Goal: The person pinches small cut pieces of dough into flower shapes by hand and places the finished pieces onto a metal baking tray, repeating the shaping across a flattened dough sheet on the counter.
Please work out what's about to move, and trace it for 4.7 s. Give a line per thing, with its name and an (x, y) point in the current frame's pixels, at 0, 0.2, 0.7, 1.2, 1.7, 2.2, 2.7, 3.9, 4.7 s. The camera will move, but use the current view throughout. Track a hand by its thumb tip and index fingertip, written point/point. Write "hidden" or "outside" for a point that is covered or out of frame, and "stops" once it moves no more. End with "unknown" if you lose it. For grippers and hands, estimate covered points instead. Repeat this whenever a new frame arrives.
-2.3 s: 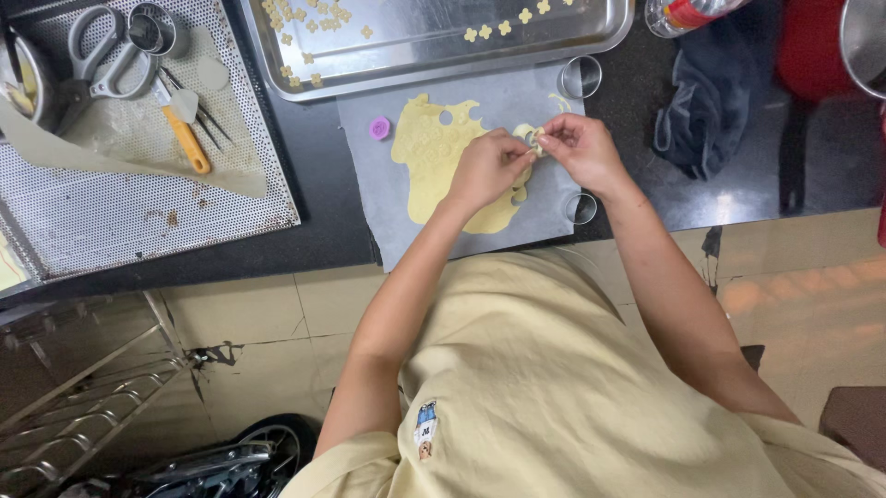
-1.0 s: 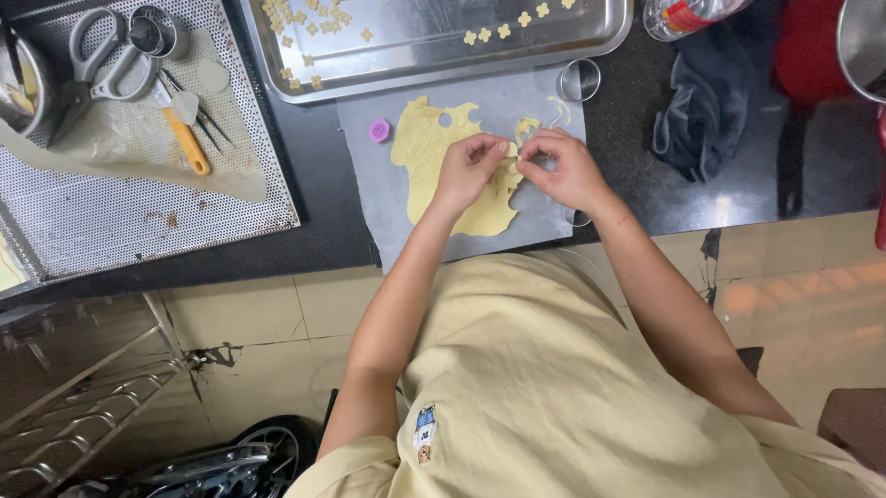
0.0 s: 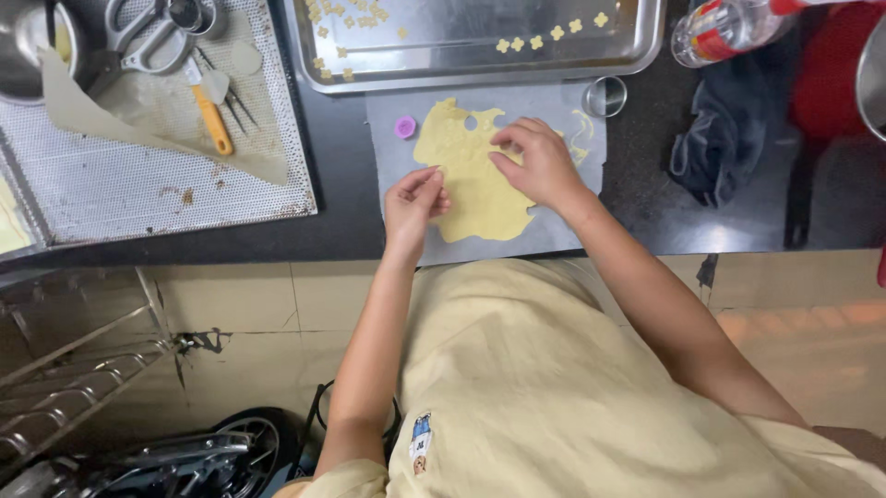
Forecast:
purple hexagonal mold stamp: (406, 127) (406, 127) (424, 168) (402, 169) (424, 210) (410, 204) (421, 206) (413, 224) (402, 220)
small cut piece of yellow dough: (439, 169) (399, 177) (417, 151) (414, 148) (395, 199) (394, 193) (413, 198) (415, 223) (403, 217)
left hand: (439, 176)/(444, 172) (394, 185)/(400, 178) (408, 159)/(419, 152) (409, 158)/(418, 145) (389, 223)/(385, 197) (389, 217)/(389, 191) (386, 224)/(367, 191) (390, 258)/(372, 224) (391, 247)/(364, 214)
right hand: (495, 154)/(499, 142) (423, 148)/(425, 116) (440, 171)/(435, 159) (419, 178)/(423, 169) (442, 208)/(447, 196) (439, 211)/(445, 196) (445, 208)/(450, 197) (434, 220)/(437, 216) (426, 221)/(430, 209)

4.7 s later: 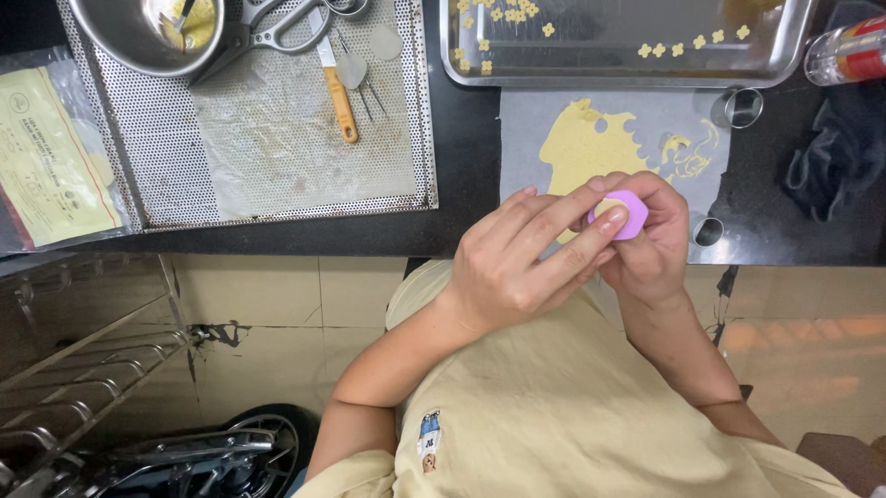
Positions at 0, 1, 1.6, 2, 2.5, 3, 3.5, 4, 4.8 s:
purple hexagonal mold stamp: (622, 214) (603, 192) (544, 185) (562, 193) (586, 203) (593, 202) (590, 209) stops
small cut piece of yellow dough: (609, 212) hidden hidden (527, 204) (554, 204) (586, 204) (588, 210) stops
left hand: (607, 241)/(618, 205) (541, 192)/(546, 164) (468, 239)/(464, 233) (529, 210)/(528, 187) (576, 205)/(586, 187) (580, 208)/(586, 186) (583, 215)/(585, 193) (575, 218)/(582, 204) (580, 221)/(582, 204)
right hand: (613, 217)/(610, 205) (608, 201)/(604, 188) (552, 191)/(546, 192) (571, 194)/(558, 194) (587, 203)/(572, 196) (587, 211)/(578, 195) (587, 214)/(576, 197) (579, 218)/(569, 207) (582, 220)/(569, 216)

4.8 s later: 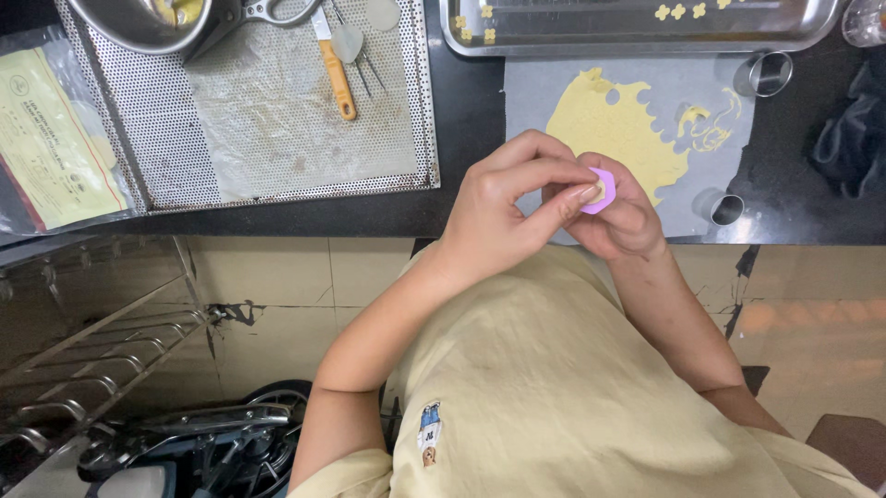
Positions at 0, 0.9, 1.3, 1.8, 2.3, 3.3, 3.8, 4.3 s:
purple hexagonal mold stamp: (599, 191) (598, 226) (600, 223) (593, 222) (595, 220) (589, 223) (578, 217) (556, 210)
small cut piece of yellow dough: (595, 191) (597, 227) (597, 224) (590, 219) (593, 221) (584, 220) (570, 219) (556, 218)
left hand: (586, 196)/(588, 177) (585, 227)/(592, 197) (583, 224)/(591, 197) (592, 228)/(590, 198) (581, 223)/(589, 202) (584, 231)/(586, 207) (579, 229)/(575, 202) (558, 214)/(554, 196)
right hand: (591, 196)/(577, 191) (599, 226)/(578, 211) (599, 226)/(576, 208) (591, 226)/(569, 208) (590, 221)/(579, 213) (590, 221)/(577, 218) (588, 208)/(581, 206) (575, 227)/(574, 209)

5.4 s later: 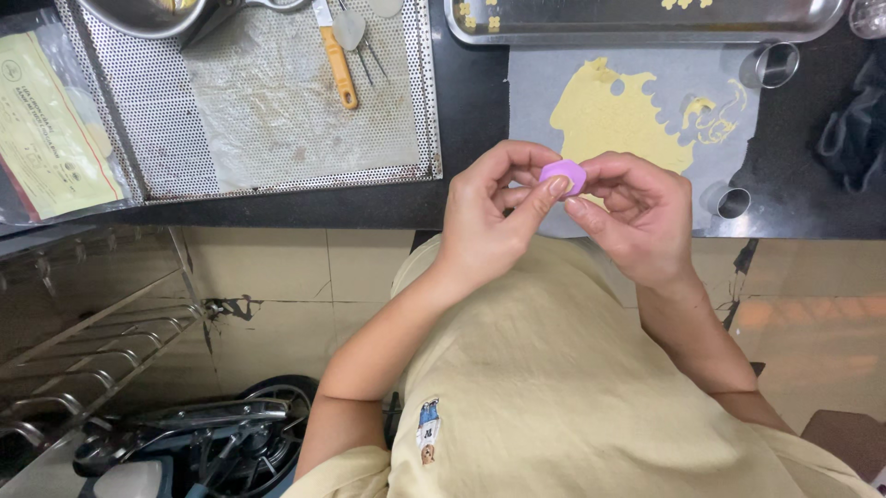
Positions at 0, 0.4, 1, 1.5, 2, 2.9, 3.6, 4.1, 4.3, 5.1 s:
purple hexagonal mold stamp: (562, 177) (553, 177) (555, 181) (556, 187) (563, 187) (582, 194) (652, 208) (676, 205) (600, 173) (527, 152)
small cut piece of yellow dough: (562, 184) (552, 182) (557, 190) (558, 193) (560, 197) (581, 201) (642, 210) (666, 207) (680, 178) (685, 151)
left hand: (560, 184)/(558, 163) (553, 179)/(554, 157) (554, 189)/(556, 161) (556, 194)/(558, 178) (555, 207)/(563, 171) (571, 221)/(579, 166) (638, 238)/(642, 181) (657, 238)/(666, 182) (604, 194)/(612, 149) (674, 160)/(678, 156)
right hand: (577, 199)/(576, 174) (569, 191)/(565, 176) (572, 190)/(569, 181) (561, 199)/(566, 188) (573, 195)/(573, 185) (594, 199)/(584, 189) (641, 211)/(654, 196) (677, 202)/(681, 194) (695, 177)/(692, 174) (698, 156)/(713, 154)

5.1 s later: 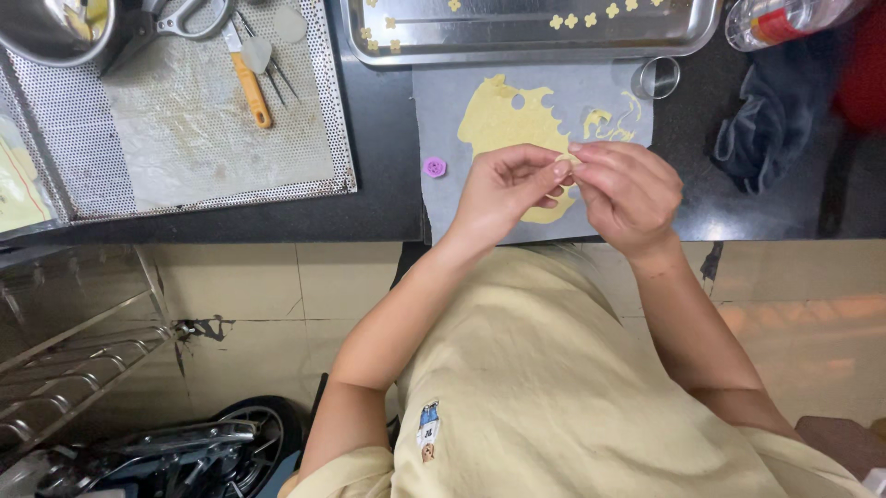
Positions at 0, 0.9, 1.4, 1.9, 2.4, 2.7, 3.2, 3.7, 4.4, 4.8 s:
small cut piece of yellow dough: (568, 160) (557, 149) (566, 154) (566, 152) (564, 166) (555, 151) (539, 133) (586, 139) (521, 39) (505, 29)
left hand: (561, 170)/(570, 166) (551, 155)/(558, 154) (561, 160)/(565, 152) (558, 160)/(561, 156) (566, 174)/(562, 177) (553, 153)/(555, 157) (537, 134)/(543, 139) (580, 140)/(583, 140) (515, 39)/(511, 38) (488, 32)/(496, 31)
right hand: (575, 165)/(585, 163) (587, 157)/(578, 155) (580, 160)/(579, 154) (586, 154)/(584, 150) (594, 165)/(598, 159) (592, 169)/(594, 163) (593, 169)/(596, 163) (587, 153)/(588, 148) (601, 121)/(606, 116) (606, 122)/(608, 117)

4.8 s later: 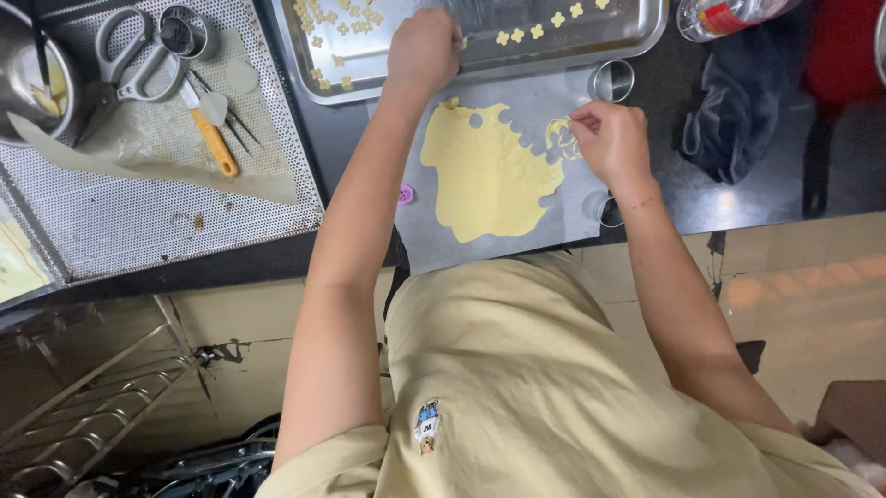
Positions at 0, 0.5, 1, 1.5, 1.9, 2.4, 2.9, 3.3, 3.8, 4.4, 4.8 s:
left hand: (447, 46)/(455, 44) (432, 23)/(435, 11) (445, 28)/(441, 10) (461, 39)/(450, 19) (469, 37)/(460, 21) (457, 30)/(447, 40) (528, 178)/(554, 94) (827, 204)/outside outside outside outside
right hand: (574, 123)/(576, 118) (565, 125)/(567, 122) (558, 123)/(566, 126) (502, 38)/(491, 25) (484, 39)/(477, 20) (509, 6)/(507, 11) (701, 191)/(678, 132) outside outside outside outside

